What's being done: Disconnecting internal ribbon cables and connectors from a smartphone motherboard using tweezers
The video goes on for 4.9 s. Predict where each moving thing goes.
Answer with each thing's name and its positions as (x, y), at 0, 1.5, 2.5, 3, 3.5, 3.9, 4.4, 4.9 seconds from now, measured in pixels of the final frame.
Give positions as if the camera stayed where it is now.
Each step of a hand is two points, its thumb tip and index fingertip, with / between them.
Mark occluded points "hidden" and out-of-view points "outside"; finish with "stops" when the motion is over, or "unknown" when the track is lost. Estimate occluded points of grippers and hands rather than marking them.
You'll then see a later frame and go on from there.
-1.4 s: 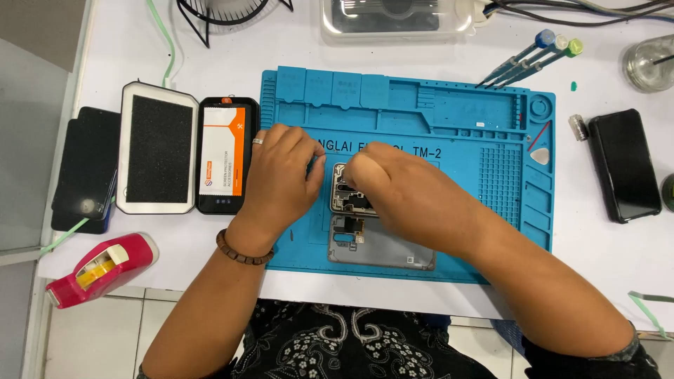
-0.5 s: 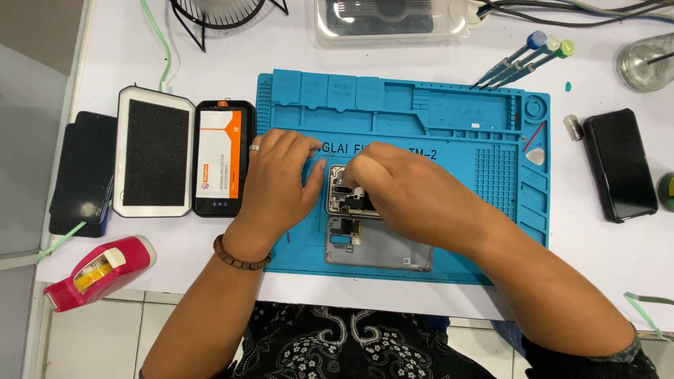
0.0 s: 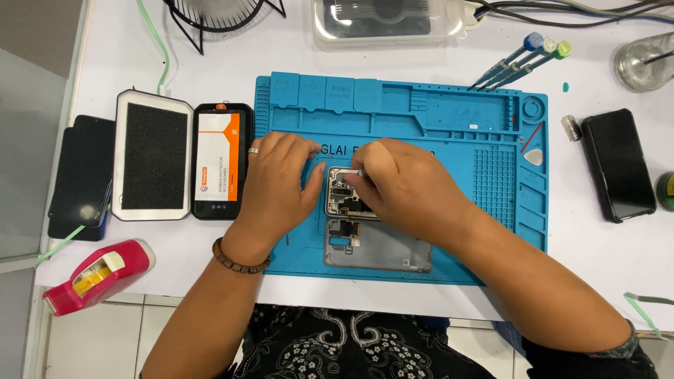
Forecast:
gray precision screwdriver: (360, 174) (359, 175) (351, 184) (358, 177) (355, 181) (358, 182) (366, 163) (368, 166)
left hand: (322, 164)/(320, 152) (323, 165)/(322, 154) (324, 166)/(322, 155) (324, 165)/(321, 154) (323, 165)/(322, 154) (324, 168)/(325, 157) (336, 173)/(337, 174) (330, 170)/(330, 169)
right hand: (353, 174)/(361, 167) (351, 172)/(362, 171) (354, 179)/(357, 181) (351, 173)/(365, 179) (352, 188)/(351, 174) (363, 179)/(361, 179) (366, 164)/(372, 158) (366, 172)/(365, 160)

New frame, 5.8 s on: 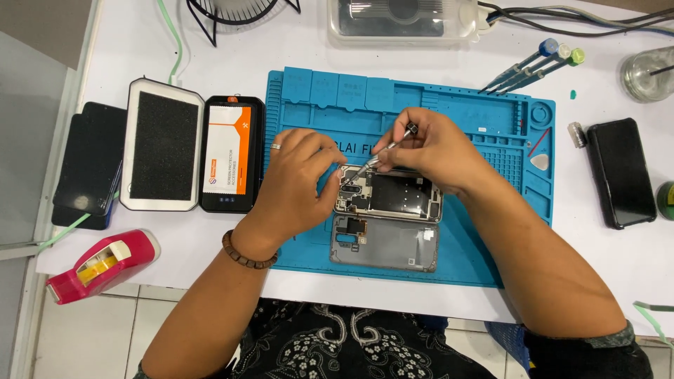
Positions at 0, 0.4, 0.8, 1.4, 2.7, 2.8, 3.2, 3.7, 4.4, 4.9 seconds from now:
gray precision screwdriver: (381, 154) (382, 156) (385, 155) (382, 158) (383, 158) (383, 159) (383, 160) (354, 168) (364, 167) (366, 171)
left hand: (337, 171)/(345, 166) (336, 168)/(343, 166) (336, 167)/(342, 164) (336, 166)/(342, 163) (328, 153)/(328, 155) (329, 154)/(329, 154) (330, 153)/(332, 153) (334, 157)/(337, 154) (335, 158)/(338, 154) (338, 161)/(338, 155)
right hand: (384, 158)/(396, 143) (381, 165)/(394, 153) (383, 162)/(396, 151) (379, 164)/(392, 151) (379, 158)/(384, 134) (381, 158)/(384, 134) (378, 161)/(380, 135) (350, 168)/(363, 170) (352, 166)/(367, 162) (348, 174)/(366, 158)

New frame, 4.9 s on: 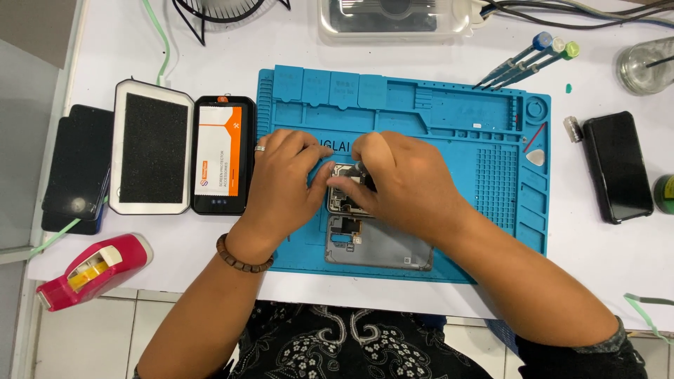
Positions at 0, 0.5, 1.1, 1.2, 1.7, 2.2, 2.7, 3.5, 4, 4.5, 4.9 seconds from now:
right hand: (340, 174)/(357, 158) (350, 179)/(347, 173) (349, 177)/(350, 176) (344, 185)/(348, 166) (357, 172)/(357, 175) (348, 167)/(359, 163) (348, 170)/(358, 155) (352, 165)/(360, 159) (349, 170)/(363, 155) (360, 177)/(349, 165) (356, 170)/(360, 170)

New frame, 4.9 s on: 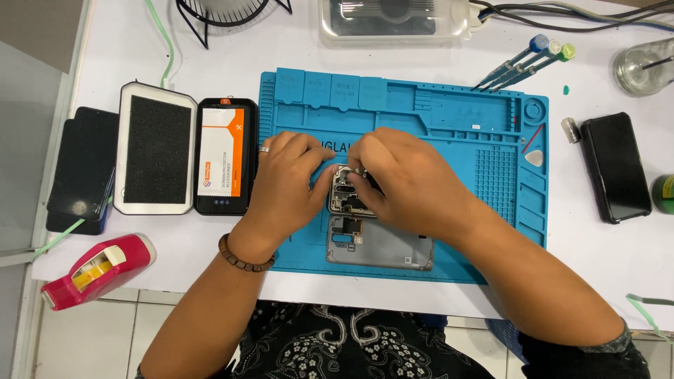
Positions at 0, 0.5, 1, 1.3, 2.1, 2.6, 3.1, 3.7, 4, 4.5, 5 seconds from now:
gray precision screwdriver: (357, 171) (364, 166) (366, 159) (369, 150) (343, 163) (340, 161) (336, 159) (341, 152) (340, 155) (339, 161) (345, 155)
left hand: (333, 165)/(333, 157) (335, 166)/(332, 159) (333, 180)/(343, 169) (330, 160)/(327, 165) (320, 152)/(322, 147) (319, 155)/(322, 151) stops
right hand: (356, 171)/(361, 170) (354, 168)/(363, 159) (364, 165)/(364, 150) (370, 152)/(378, 139) (333, 160)/(345, 156) (340, 166)/(345, 166) (335, 162)/(344, 157) (330, 155)/(344, 147) (343, 170)/(341, 165) (336, 162)/(344, 157) (333, 158)/(348, 155)

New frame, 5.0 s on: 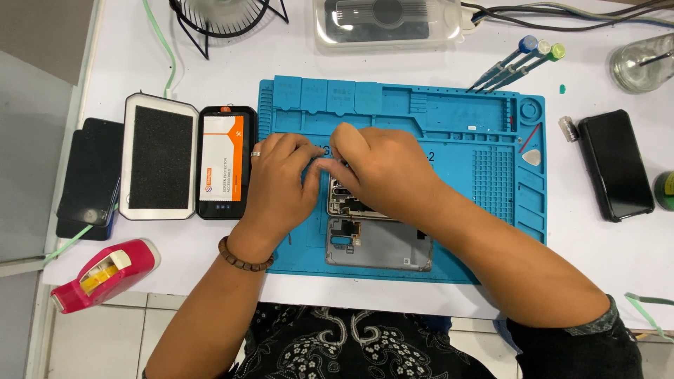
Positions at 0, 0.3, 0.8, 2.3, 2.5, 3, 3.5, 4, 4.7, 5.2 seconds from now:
left hand: (319, 161)/(323, 156) (328, 217)/(348, 191) outside (301, 136)/(311, 134) (308, 140)/(315, 143) (311, 155)/(320, 151) (312, 157)/(320, 152) (315, 161)/(322, 154) stops
right hand: (328, 161)/(342, 157) (334, 173)/(341, 163) (334, 164)/(344, 156) (343, 180)/(337, 159) (332, 163)/(343, 154) (337, 172)/(338, 151) (348, 166)/(340, 161) (342, 164)/(341, 154) (341, 165)/(340, 155) (337, 158)/(343, 150)

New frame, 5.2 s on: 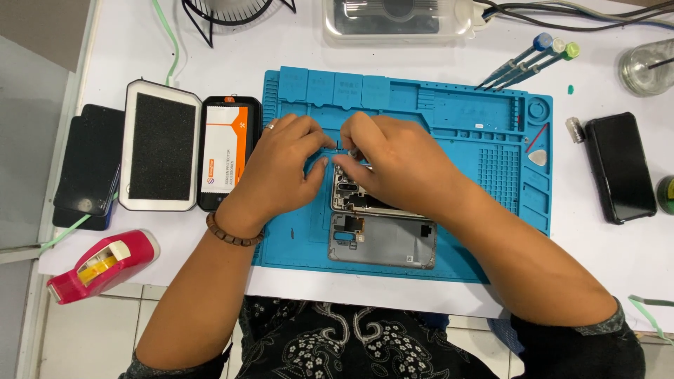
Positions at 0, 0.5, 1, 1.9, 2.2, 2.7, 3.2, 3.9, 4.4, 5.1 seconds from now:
gray precision screwdriver: (353, 154) (354, 152) (349, 153) (364, 133) (362, 171) (359, 173) (357, 179) (355, 187) hidden hidden
left hand: (323, 160)/(331, 150) (324, 161)/(331, 150) (324, 163)/(331, 151) (329, 152)/(327, 155) (328, 148)/(321, 150) stops
right hand: (344, 154)/(352, 146) (341, 159)/(352, 145) (342, 166)/(346, 142) (364, 134)/(369, 124) (353, 183)/(363, 166) (350, 184)/(358, 168) (326, 182)/(359, 195) (331, 199)/(354, 178) (352, 201)/(350, 200) (348, 190)/(343, 187)

